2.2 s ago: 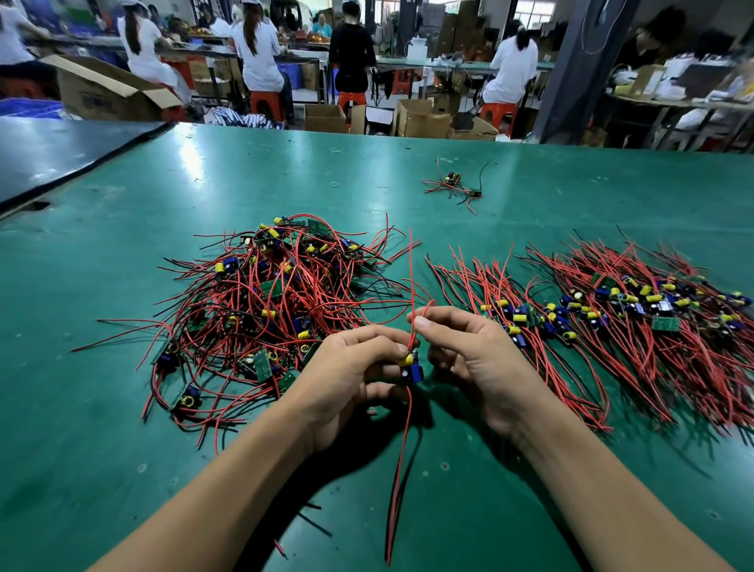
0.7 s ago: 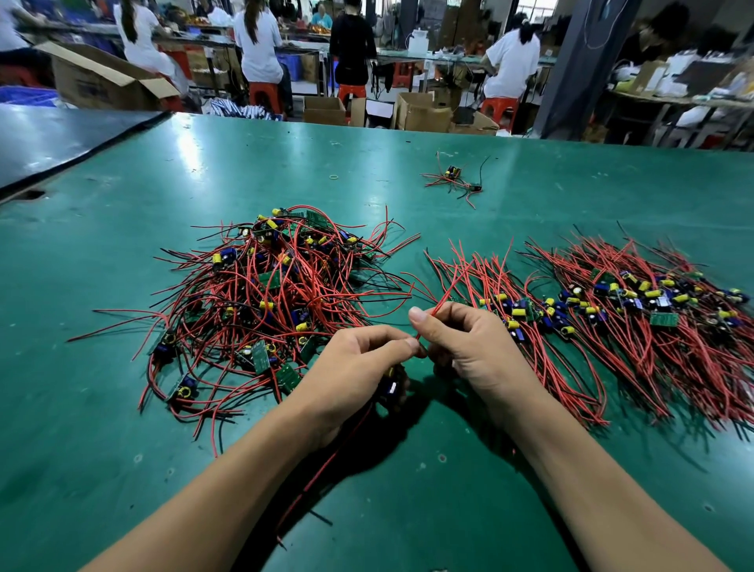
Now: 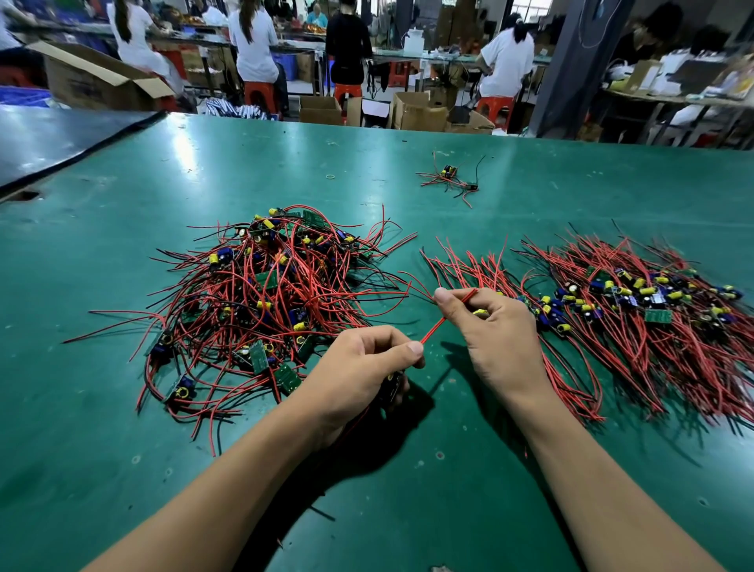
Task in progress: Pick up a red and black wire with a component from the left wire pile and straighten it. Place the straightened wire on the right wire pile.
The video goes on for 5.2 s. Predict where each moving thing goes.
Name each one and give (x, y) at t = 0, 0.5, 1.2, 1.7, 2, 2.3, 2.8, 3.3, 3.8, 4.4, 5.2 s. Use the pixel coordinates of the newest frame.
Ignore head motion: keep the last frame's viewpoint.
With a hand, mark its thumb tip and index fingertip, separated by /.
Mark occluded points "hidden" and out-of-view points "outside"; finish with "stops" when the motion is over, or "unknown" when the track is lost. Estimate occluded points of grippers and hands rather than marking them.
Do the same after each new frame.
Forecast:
red and black wire with small circuit board: (395, 382) (390, 382) (394, 379) (396, 381) (405, 362) (413, 353) (421, 325) (494, 310) hidden hidden hidden
red and black wire with small circuit board: hidden hidden hidden hidden hidden hidden hidden hidden hidden (414, 318) (430, 307)
left hand: (422, 345)/(419, 366) (412, 347)/(417, 360) (418, 348)/(418, 365) (420, 353)/(422, 370) (397, 304)/(419, 334) (370, 287)/(416, 325) (383, 293)/(417, 312) (387, 327)/(377, 296) (368, 300)/(347, 297) (417, 334)/(431, 307) (382, 319)/(385, 306)
right hand: (438, 290)/(438, 297) (399, 319)/(390, 331) (457, 273)/(432, 303) (476, 267)/(456, 303) (483, 259)/(435, 292) (479, 259)/(440, 286) (404, 328)/(415, 312) (464, 296)/(476, 280) (431, 325)/(434, 321) (405, 332)/(394, 308) (502, 255)/(477, 257)

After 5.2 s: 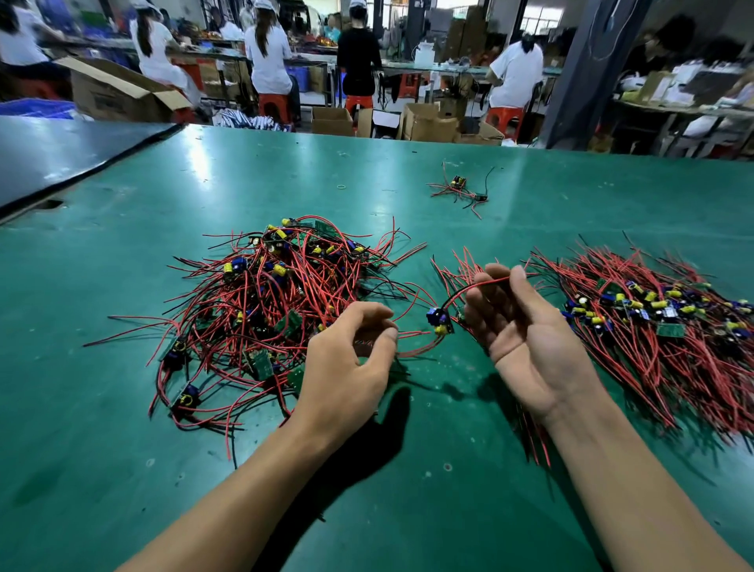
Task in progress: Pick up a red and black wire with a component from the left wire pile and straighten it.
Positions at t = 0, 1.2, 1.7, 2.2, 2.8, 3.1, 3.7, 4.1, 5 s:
red and black wire with small circuit board: (439, 318) (433, 362) (422, 368) (417, 386) (418, 396) (422, 396) (419, 407) stops
left hand: (392, 329)/(394, 316) (427, 357)/(432, 362) (423, 364)/(432, 377) (426, 363)/(438, 381) (431, 373)/(439, 392) (430, 366)/(437, 389) (435, 380)/(434, 402) (436, 374)/(440, 393) (444, 383)/(440, 408)
right hand: (511, 268)/(486, 269) (423, 327)/(405, 339) (411, 343)/(413, 347) (412, 338)/(418, 340) (419, 332)/(409, 362) (419, 320)/(406, 350) (430, 323)/(434, 342) (449, 295)/(432, 329) (481, 282)/(438, 314)

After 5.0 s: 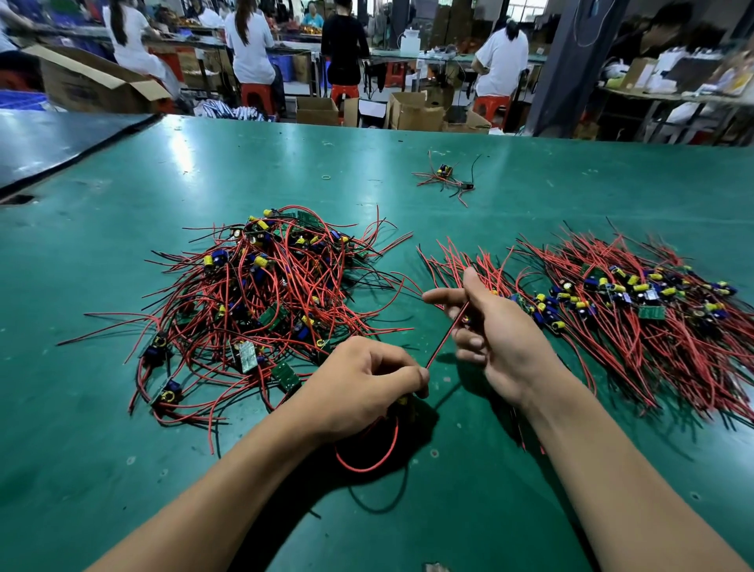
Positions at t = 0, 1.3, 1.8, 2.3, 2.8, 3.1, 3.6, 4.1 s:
red and black wire with small circuit board: (404, 399) (384, 307) (424, 277) (412, 331) (411, 348) (419, 344) (414, 371) (400, 377)
left hand: (427, 370)/(423, 395) (388, 306)/(388, 286) (393, 312)/(410, 314) (404, 312)/(427, 326) (407, 329)/(430, 331) (409, 334)/(426, 335) (420, 347)/(426, 356) (405, 346)/(414, 353)
right hand: (463, 269)/(421, 301) (378, 338)/(404, 352) (441, 277)/(428, 302) (408, 299)/(408, 322) (406, 312)/(387, 320) (416, 291)/(410, 321) (403, 295)/(405, 333) (401, 303)/(392, 331)

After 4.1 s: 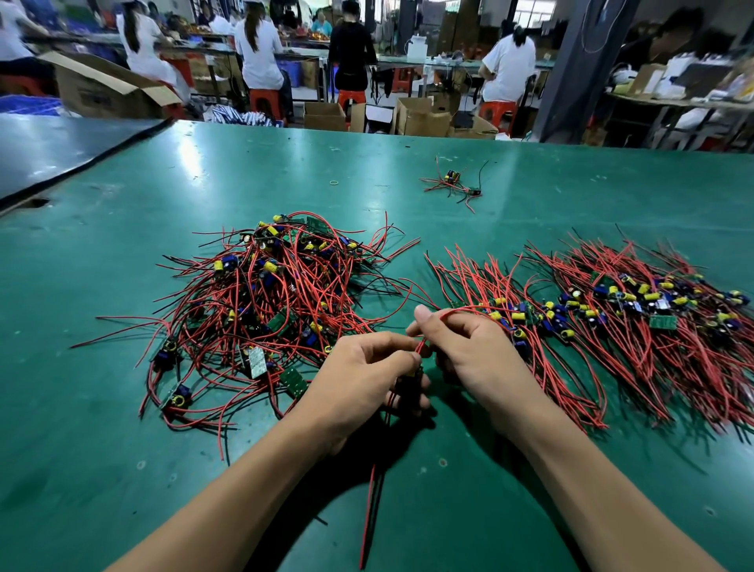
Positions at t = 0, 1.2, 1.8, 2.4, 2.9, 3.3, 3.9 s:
red and black wire with small circuit board: (410, 384) (407, 389) (406, 396) (398, 385) (407, 394) (407, 402) (402, 358)
left hand: (415, 354)/(424, 361) (419, 351)/(431, 363) (426, 353)/(425, 374) (411, 340)/(415, 360) (424, 352)/(423, 374) (429, 360)/(427, 381) (385, 313)/(404, 329)
right hand: (411, 311)/(402, 338) (427, 301)/(418, 337) (466, 278)/(447, 323) (428, 299)/(405, 321) (456, 286)/(451, 314) (459, 285)/(472, 322) (482, 266)/(439, 300)

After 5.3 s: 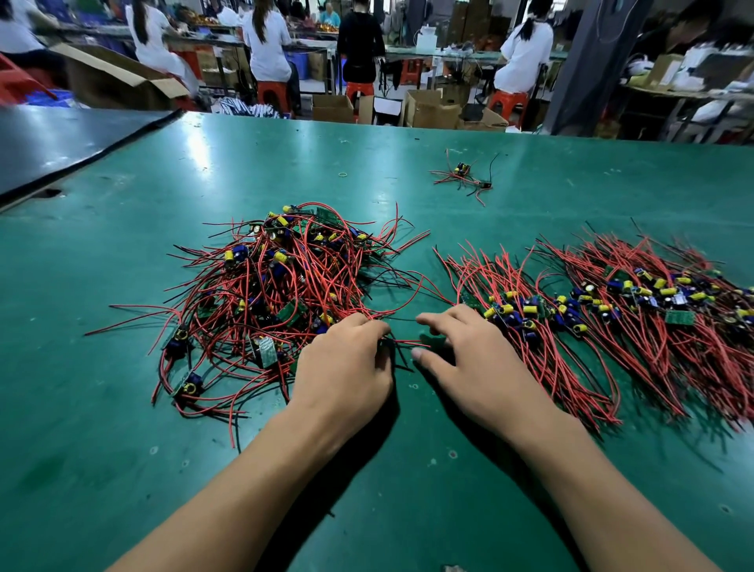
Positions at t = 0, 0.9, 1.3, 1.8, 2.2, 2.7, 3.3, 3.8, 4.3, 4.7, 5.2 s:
red and black wire with small circuit board: (386, 343) (363, 310) (405, 283) (432, 291) (448, 311) (411, 319) (484, 259) (430, 346) (434, 332) (428, 359) (433, 379)
left hand: (390, 341)/(392, 322) (410, 347)/(410, 332) (395, 334)/(400, 314) (394, 312)/(390, 304) (395, 295)/(389, 304) (400, 302)/(389, 301) (410, 323)/(382, 271) (413, 302)/(424, 320) (389, 293)/(395, 310) (435, 331)/(422, 318) (438, 344)/(445, 354)
right hand: (412, 347)/(414, 312) (464, 275)/(460, 286) (526, 246)/(514, 260) (530, 246)/(529, 251) (531, 261)/(540, 272) (440, 299)/(424, 303) (503, 263)/(482, 259) (422, 312)/(406, 326) (431, 306)/(427, 318) (425, 308)/(429, 315) (436, 300)/(432, 314)

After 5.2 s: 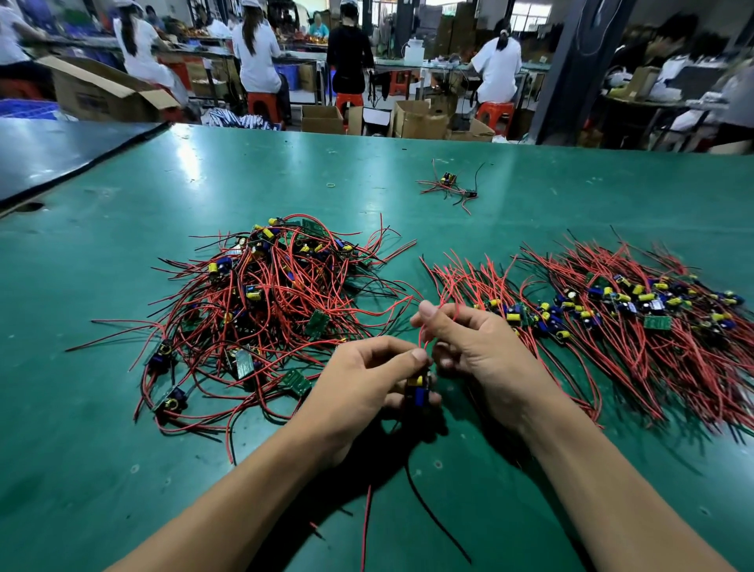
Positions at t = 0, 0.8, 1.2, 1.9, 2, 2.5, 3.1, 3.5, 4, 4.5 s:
red and black wire with small circuit board: (418, 389) (406, 388) (410, 416) (396, 410) (401, 415) (395, 410) stops
left hand: (423, 354)/(430, 364) (425, 359)/(424, 365) (423, 357)/(430, 368) (416, 348)/(416, 361) (418, 351)/(417, 364) (412, 354)/(409, 369) (413, 359)/(410, 373) (418, 359)/(414, 369) (421, 364)/(416, 377) (411, 359)/(408, 373)
right hand: (420, 311)/(417, 325) (425, 306)/(419, 332) (409, 322)/(410, 340) (414, 312)/(421, 315) (420, 304)/(432, 316) (401, 324)/(396, 337) (405, 317)/(385, 338) (425, 299)/(413, 332) (444, 288)/(433, 331) (420, 302)/(396, 338)

